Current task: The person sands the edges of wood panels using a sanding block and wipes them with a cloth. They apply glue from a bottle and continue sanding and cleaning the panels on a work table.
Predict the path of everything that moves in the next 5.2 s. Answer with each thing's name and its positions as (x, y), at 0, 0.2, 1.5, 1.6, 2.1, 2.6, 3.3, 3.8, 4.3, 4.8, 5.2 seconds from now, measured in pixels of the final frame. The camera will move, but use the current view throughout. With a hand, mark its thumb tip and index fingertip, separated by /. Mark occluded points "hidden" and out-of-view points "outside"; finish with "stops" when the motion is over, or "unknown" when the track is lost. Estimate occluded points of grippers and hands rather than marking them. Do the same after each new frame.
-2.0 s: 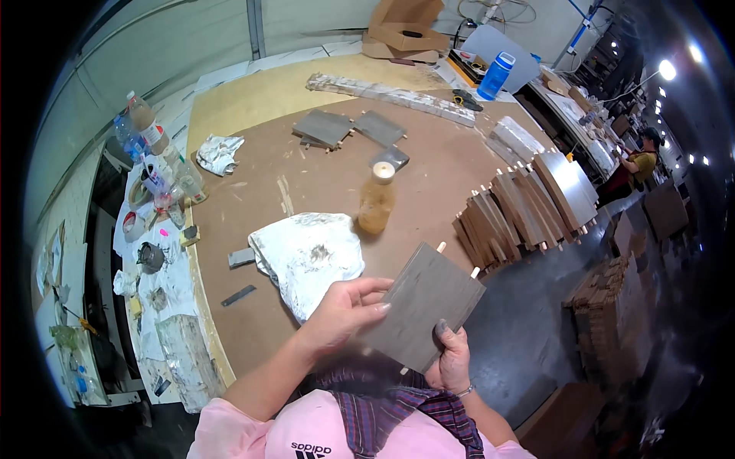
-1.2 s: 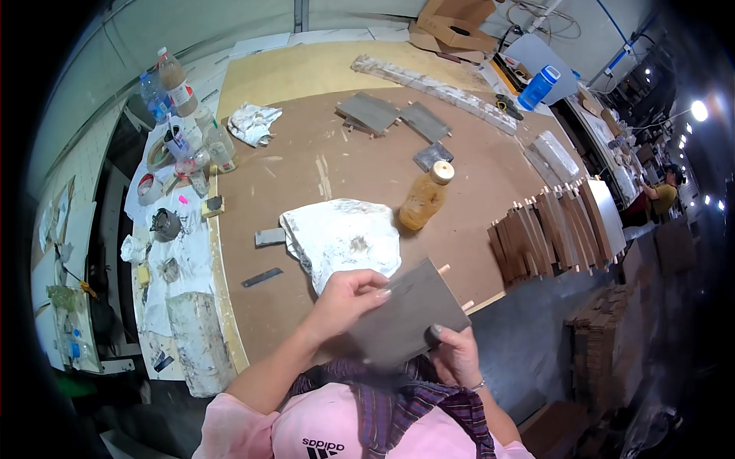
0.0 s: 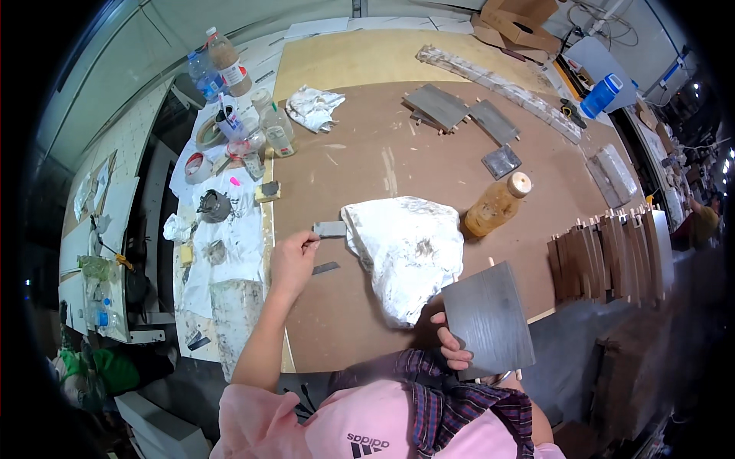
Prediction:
grey wood panel with dowels: (488, 321) (484, 326) (483, 281) (496, 278) (488, 292) (485, 296) (489, 283) stops
grey sanding block: (330, 229) (330, 229) (330, 229) (330, 229) (331, 229) (436, 295) (340, 262) (245, 228) (234, 225) (237, 225) (240, 229)
thin metal spatula: hidden hidden hidden hidden hidden hidden (200, 216) (212, 204) (211, 206) (210, 208) (203, 212)
left hand: (316, 243)/(316, 240) (363, 262)/(368, 259) (427, 312)/(432, 300) (379, 280)/(384, 265) (323, 238)/(325, 233) (415, 292)/(430, 292) (201, 225)/(202, 226) (212, 207)/(207, 205) (204, 205)/(207, 200) (200, 210)/(202, 209) (189, 215)/(191, 216)
right hand: (485, 304)/(439, 318) (485, 305)/(431, 322) (486, 309)/(479, 283) (505, 305)/(498, 278) (500, 308)/(499, 287) (485, 305)/(495, 281) (350, 264)/(339, 256) (251, 228)/(249, 230) (240, 221)/(239, 227) stops

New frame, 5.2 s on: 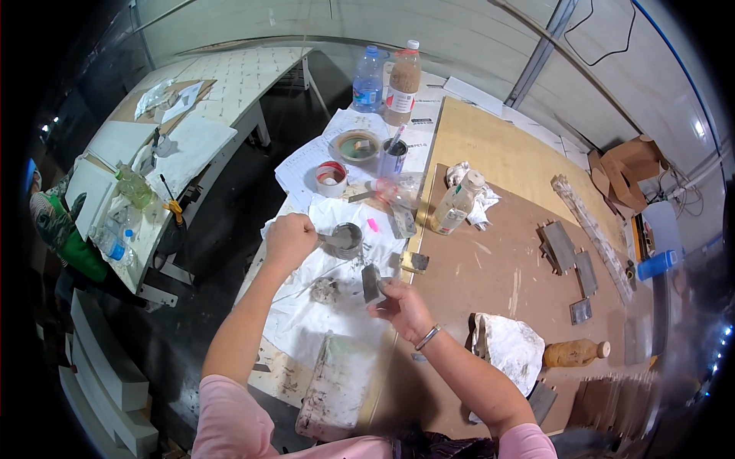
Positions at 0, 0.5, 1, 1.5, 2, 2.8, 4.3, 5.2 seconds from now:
grey sanding block: (372, 285) (372, 289) (372, 290) (370, 263) (357, 254) (361, 255) (381, 291) (430, 350)
left hand: (310, 232)/(311, 233) (324, 238)/(324, 236) (325, 271)/(328, 265) (312, 248)/(313, 249) (325, 263)/(325, 265) (329, 263)/(329, 264) (328, 249)/(327, 251) (413, 352)/(426, 329)
right hand: (383, 282)/(375, 284) (382, 287)/(372, 287) (383, 288)/(373, 288) (385, 264)/(370, 266) (375, 253)/(363, 256) (378, 256)/(364, 258) (398, 293)/(381, 293) (443, 355)/(425, 356)

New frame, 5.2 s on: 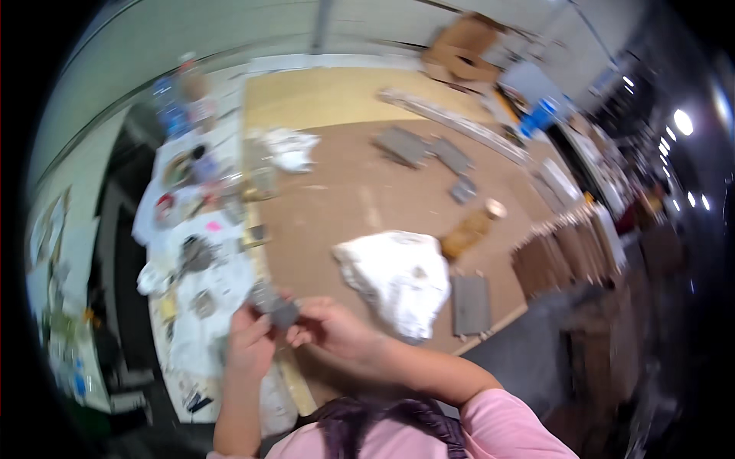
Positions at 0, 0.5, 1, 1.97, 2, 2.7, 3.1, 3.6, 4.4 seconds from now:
grey wood panel with dowels: (471, 305) (468, 305) (478, 314) (519, 321) (518, 321) (511, 328) (523, 314) (522, 309) (510, 323)
grey sanding block: (273, 305) (451, 323) (453, 318) (494, 342) (494, 341) (498, 282) (499, 325) (488, 351) (519, 332)
left hand: (267, 316)/(273, 290) (448, 329)/(450, 315) (451, 320)/(452, 310) (476, 349)/(496, 327) (477, 348)/(498, 326) (484, 294)/(501, 270) (481, 332)/(504, 312) (473, 354)/(492, 336) (507, 343)/(522, 320)
right hand: (305, 304)/(290, 314) (480, 312)/(487, 301) (481, 321)/(473, 314) (527, 333)/(518, 316) (526, 332)/(516, 316) (522, 336)/(507, 317) (530, 325)/(520, 310) (534, 316)/(524, 304) (496, 328)/(477, 334)

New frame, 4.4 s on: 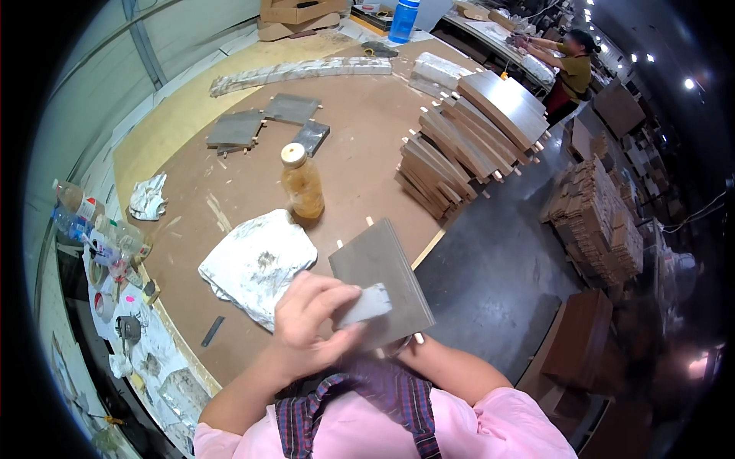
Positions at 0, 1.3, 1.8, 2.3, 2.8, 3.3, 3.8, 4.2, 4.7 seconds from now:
grey wood panel with dowels: (382, 281) (360, 305) (351, 255) (377, 275) (365, 286) (359, 283) stops
grey sanding block: (363, 306) (309, 278) (296, 266) (289, 292) (303, 291) (298, 296) (294, 288) (294, 284) (299, 304)
left hand: (355, 323)/(353, 291) (300, 295)/(311, 265) (291, 283)/(300, 254) (290, 314)/(280, 282) (294, 306)/(297, 276) (292, 310)/(290, 280) (290, 308)/(286, 276) (291, 303)/(286, 274) (294, 321)/(289, 291)
right hand: (372, 291)/(345, 309) (345, 302)/(317, 329) (375, 300)/(356, 290) (399, 261)/(389, 245) (382, 264)/(371, 254) (373, 264)/(364, 251) stops

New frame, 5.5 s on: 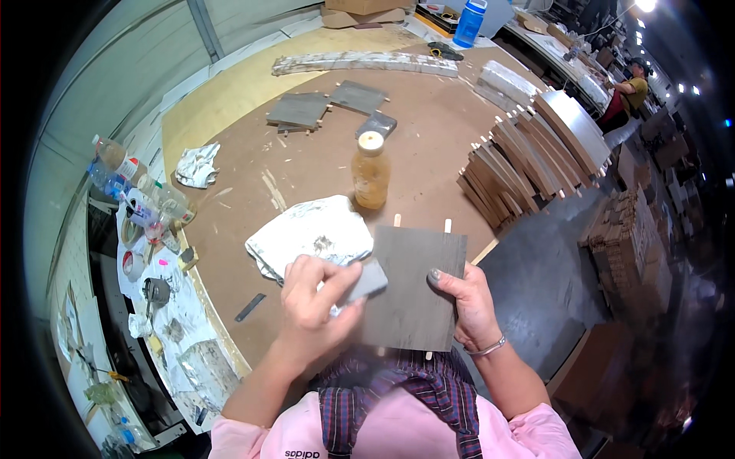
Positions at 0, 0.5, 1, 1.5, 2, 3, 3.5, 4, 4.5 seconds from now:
grey wood panel with dowels: (413, 289) (416, 283) (419, 281) (411, 287) (408, 286) (424, 279) (431, 275) (416, 291) (439, 273)
grey sanding block: (362, 282) (365, 284) (347, 299) (356, 284) (346, 280) (239, 278) (212, 276) stops
large stained white cloth: (309, 236) (309, 236) (309, 236) (309, 236) (309, 236) (309, 236) (337, 249) (365, 229) (360, 238)
left hand: (351, 297)/(354, 267) (357, 302)/(359, 273) (346, 313)/(349, 282) (346, 299)/(352, 269) (335, 296)/(340, 264) (249, 266)/(236, 254) (339, 282)/(338, 264) (384, 272)/(395, 255) (348, 255)/(364, 241)
right hand: (433, 272)/(424, 258) (433, 270)/(427, 253) (437, 269)/(430, 253) (434, 269)/(423, 256) (430, 269)/(419, 258) (447, 265)/(436, 251) (451, 262)/(443, 249) (435, 275)/(429, 260) (459, 263)/(454, 248)

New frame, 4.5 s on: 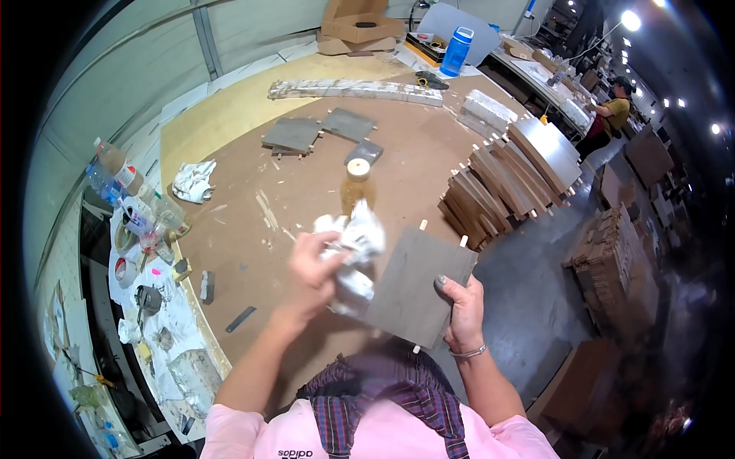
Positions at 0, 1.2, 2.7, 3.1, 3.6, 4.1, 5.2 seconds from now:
grey wood panel with dowels: (420, 287) (428, 269) (431, 263) (389, 291) (385, 296) (399, 292) (405, 288)
grey sanding block: (207, 287) (207, 287) (207, 287) (207, 287) (207, 287) (268, 288) (330, 291)
large stained white cloth: (349, 255) (335, 287) (344, 266) stops
left hand: (338, 269)/(353, 256) (315, 286)/(310, 258) (374, 287)/(370, 268) (344, 278)/(355, 267) (205, 289)/(199, 287) (274, 304)/(263, 294) (325, 310)/(321, 293)
right hand: (439, 278)/(434, 265) (446, 283)/(441, 263) (451, 277)/(447, 260) (411, 312)/(401, 288) (408, 316)/(404, 292) (412, 316)/(410, 293) (418, 315)/(416, 291)

